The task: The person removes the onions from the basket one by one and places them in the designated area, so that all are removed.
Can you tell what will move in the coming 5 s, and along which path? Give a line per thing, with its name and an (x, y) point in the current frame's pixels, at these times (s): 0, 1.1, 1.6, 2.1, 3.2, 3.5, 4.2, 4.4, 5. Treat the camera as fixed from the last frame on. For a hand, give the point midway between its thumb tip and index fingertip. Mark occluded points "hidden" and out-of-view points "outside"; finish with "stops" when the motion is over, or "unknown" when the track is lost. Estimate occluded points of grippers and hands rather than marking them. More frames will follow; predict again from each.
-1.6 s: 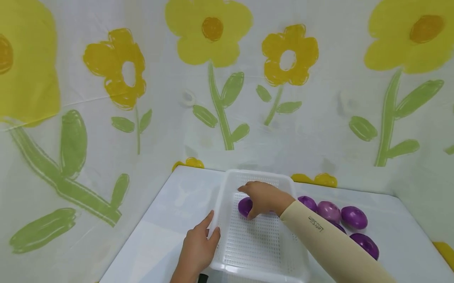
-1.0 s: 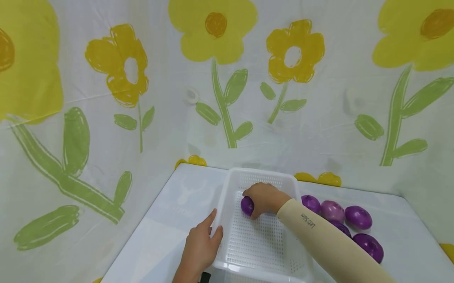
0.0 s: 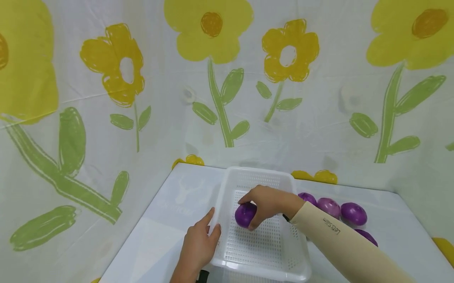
dark purple onion: (246, 215) (301, 232) (325, 247) (327, 248) (329, 245) (326, 246) (322, 249) stops
right hand: (243, 218) (298, 234) (321, 246) (324, 246) (328, 247) (323, 248) (323, 253) stops

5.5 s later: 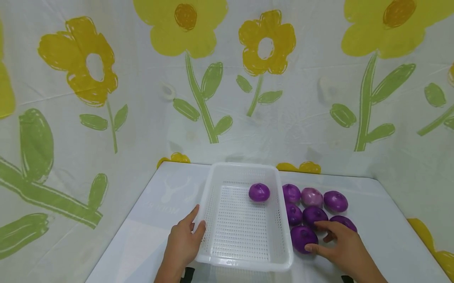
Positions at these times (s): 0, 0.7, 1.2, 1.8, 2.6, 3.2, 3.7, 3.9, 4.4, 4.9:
bright purple onion: (259, 193) (259, 193) (259, 193) (259, 193) (258, 194) (257, 197) (254, 202) (253, 205) (261, 204) (302, 218)
right hand: (310, 237) (310, 233) (280, 205) (259, 201) (255, 196) (255, 199) (251, 205) (248, 207) (259, 205) (301, 218)

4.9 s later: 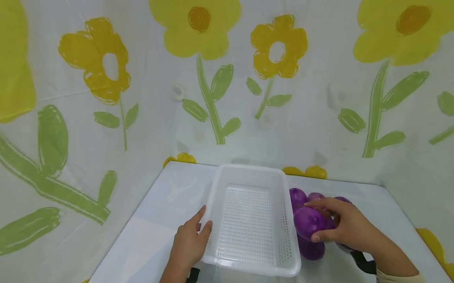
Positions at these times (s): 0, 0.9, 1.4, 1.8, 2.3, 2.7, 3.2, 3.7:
bright purple onion: (310, 223) (334, 243) (347, 250) (346, 250) (343, 253) stops
right hand: (308, 222) (334, 240) (348, 246) (346, 248) (342, 252) (344, 251) (345, 250) (356, 250)

